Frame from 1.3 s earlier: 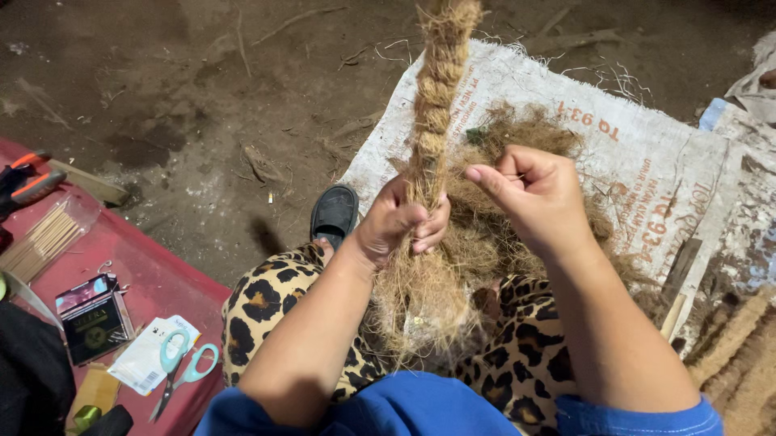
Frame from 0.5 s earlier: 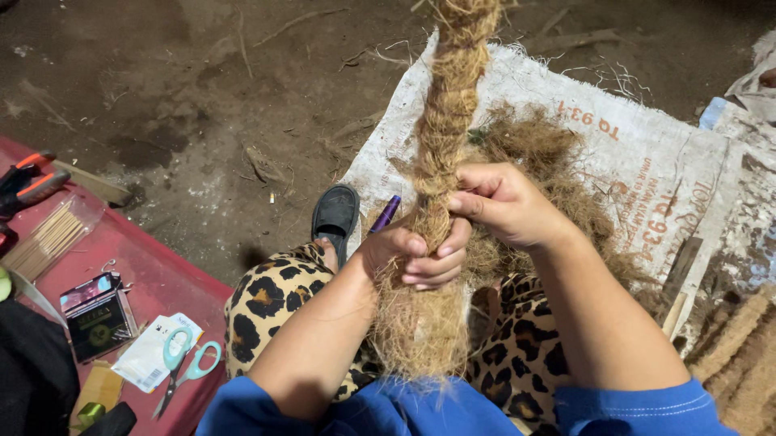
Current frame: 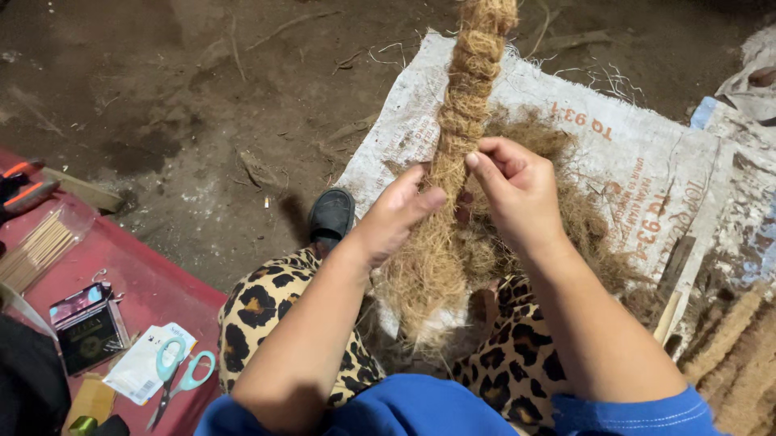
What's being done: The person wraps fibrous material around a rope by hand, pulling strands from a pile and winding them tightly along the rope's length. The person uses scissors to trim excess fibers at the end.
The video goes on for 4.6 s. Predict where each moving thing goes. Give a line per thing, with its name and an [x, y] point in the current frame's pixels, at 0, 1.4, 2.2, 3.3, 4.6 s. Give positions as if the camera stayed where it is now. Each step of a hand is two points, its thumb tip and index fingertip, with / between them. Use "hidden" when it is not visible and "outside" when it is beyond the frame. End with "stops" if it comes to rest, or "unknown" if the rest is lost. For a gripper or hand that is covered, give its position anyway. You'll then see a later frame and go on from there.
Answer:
coir-wrapped pole: [456, 148] [433, 160] [458, 143] [443, 157] [433, 148]
left hand: [441, 187]/[429, 162] [412, 197]/[440, 218] [422, 172]/[416, 166] [425, 208]/[455, 200] [436, 183]/[437, 155]
right hand: [470, 157]/[466, 153] [444, 178]/[451, 191] [459, 168]/[460, 161] [457, 185]/[452, 181] [462, 171]/[472, 177]

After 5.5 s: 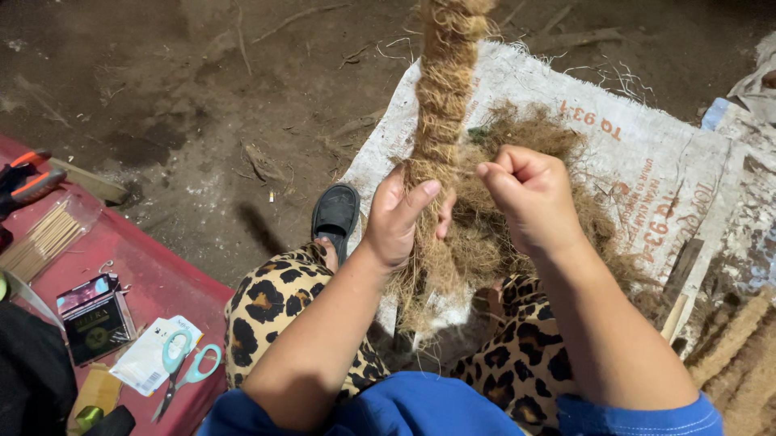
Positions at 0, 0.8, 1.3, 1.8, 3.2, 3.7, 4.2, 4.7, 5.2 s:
coir-wrapped pole: [436, 148] [462, 164] [455, 146] [438, 146] [465, 147] [462, 144] [457, 145] [459, 153] [470, 172]
left hand: [433, 184]/[449, 167] [438, 186]/[476, 202] [453, 189]/[460, 165] [433, 185]/[446, 168] [421, 166]/[483, 188] [436, 180]/[456, 175] [417, 170]/[431, 162] [420, 170]/[463, 184] [450, 196]/[481, 225]
right hand: [483, 171]/[512, 193] [477, 182]/[461, 173] [469, 165]/[471, 155] [493, 172]/[524, 200] [471, 163]/[470, 160] [467, 166]/[478, 157] [474, 181]/[491, 203] [472, 178]/[488, 193] [461, 211]/[453, 195]

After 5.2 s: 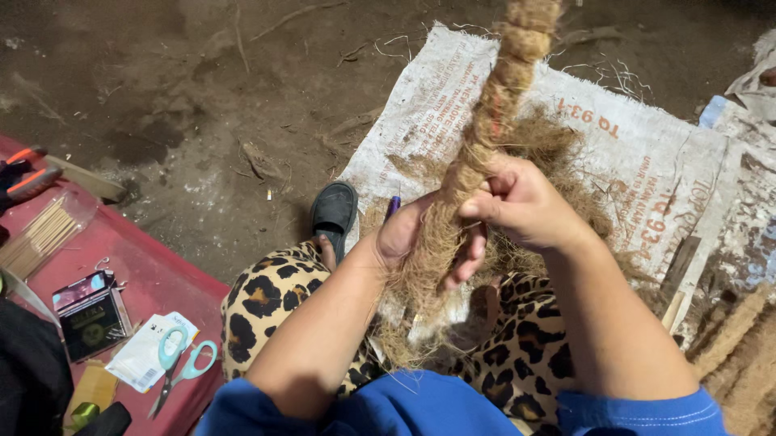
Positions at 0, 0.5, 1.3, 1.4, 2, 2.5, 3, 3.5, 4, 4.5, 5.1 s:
coir-wrapped pole: [470, 167] [481, 143] [445, 145] [446, 145] [456, 144] [441, 147] [467, 169] [475, 159] [464, 152] [442, 145] [474, 166]
left hand: [450, 191]/[481, 221] [454, 189]/[457, 163] [451, 194]/[449, 168] [448, 186]/[446, 168] [454, 181]/[452, 182] [437, 183]/[453, 167] [440, 215]/[453, 251] [435, 171]/[487, 189] [465, 199]/[473, 197] [447, 183]/[443, 176] [436, 211]/[451, 258]
right hand: [461, 206]/[453, 190] [469, 156]/[475, 145] [477, 173]/[492, 188] [472, 194]/[483, 212] [482, 193]/[499, 215] [478, 175]/[500, 199] [480, 207]/[479, 197] [473, 181]/[466, 174] [462, 174]/[477, 169] [483, 177]/[483, 167] [474, 205]/[507, 198]

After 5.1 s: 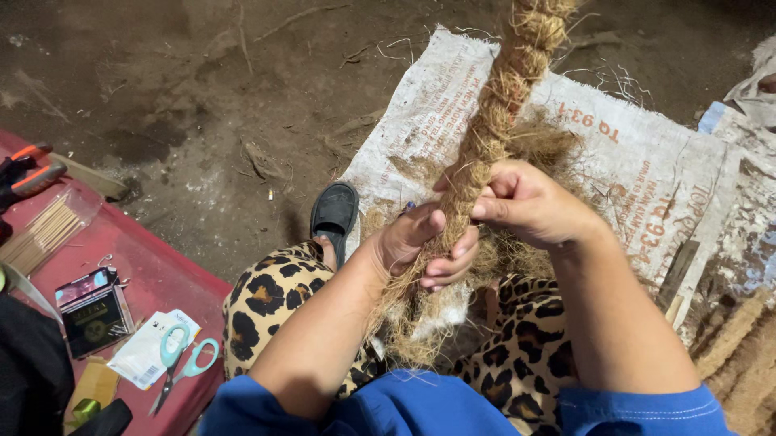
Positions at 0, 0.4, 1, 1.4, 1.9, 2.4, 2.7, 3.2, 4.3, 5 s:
coir-wrapped pole: [474, 167] [467, 157] [462, 143] [456, 142] [456, 147] [474, 169] [473, 157] [462, 149] [472, 162] [476, 149]
left hand: [436, 210]/[451, 258] [432, 176]/[488, 188] [450, 180]/[445, 190] [441, 176]/[433, 191] [433, 178]/[454, 171] [444, 196]/[468, 248] [436, 172]/[489, 195] [462, 210]/[462, 171] [460, 242]/[462, 237] [473, 199]/[483, 175]
right hand: [474, 205]/[506, 199] [466, 183]/[482, 183] [475, 163]/[487, 164] [489, 173]/[509, 192] [476, 175]/[498, 190] [475, 203]/[463, 196] [475, 186]/[474, 182] [455, 179]/[475, 178] [480, 185]/[504, 186] [475, 165]/[490, 170]

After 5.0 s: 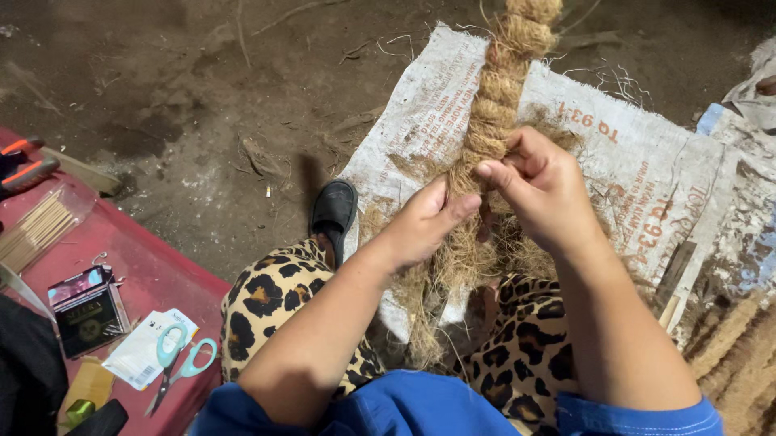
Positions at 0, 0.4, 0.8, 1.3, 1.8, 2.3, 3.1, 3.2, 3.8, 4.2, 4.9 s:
coir-wrapped pole: [483, 148] [467, 145] [453, 145] [454, 144] [482, 161] [485, 141] [452, 139] [451, 139] [477, 161] [484, 145] [456, 140]
left hand: [478, 198]/[488, 175] [466, 188]/[466, 164] [454, 180]/[451, 164] [448, 182]/[464, 166] [451, 195]/[471, 252] [477, 204]/[475, 182] [466, 189]/[458, 162] [466, 193]/[454, 164] [450, 243]/[478, 249] [475, 193]/[485, 171] [458, 172]/[464, 184]
right hand: [481, 164]/[496, 169] [486, 167]/[500, 159] [481, 184]/[478, 191] [478, 166]/[479, 180] [477, 195]/[493, 186] [477, 165]/[486, 157] [497, 169]/[498, 172] [494, 172]/[494, 181] [476, 205]/[465, 202] [486, 160]/[497, 163] [508, 164]/[537, 190]

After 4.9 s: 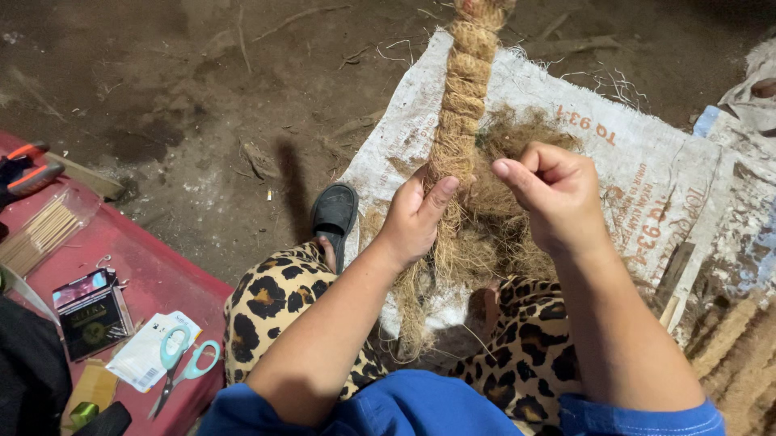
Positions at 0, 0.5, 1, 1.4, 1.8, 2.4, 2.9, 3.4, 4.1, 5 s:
coir-wrapped pole: [453, 145] [469, 151] [492, 169] [487, 156] [479, 147] [453, 144] [469, 161] [486, 159] [472, 151] [470, 158]
left hand: [456, 176]/[461, 188] [450, 202]/[481, 209] [444, 208]/[487, 259] [436, 175]/[485, 183] [467, 200]/[468, 173] [456, 191]/[450, 161] [449, 219]/[463, 225] [449, 191]/[496, 223] [456, 192]/[472, 197] [438, 186]/[483, 215]
right hand: [505, 169]/[533, 194] [493, 179]/[517, 197] [487, 210]/[455, 192] [487, 171]/[511, 173] [473, 170]/[500, 175] [490, 180]/[509, 203] [486, 192]/[491, 177] [488, 185]/[490, 183] [483, 170]/[494, 160] [497, 184]/[497, 178]

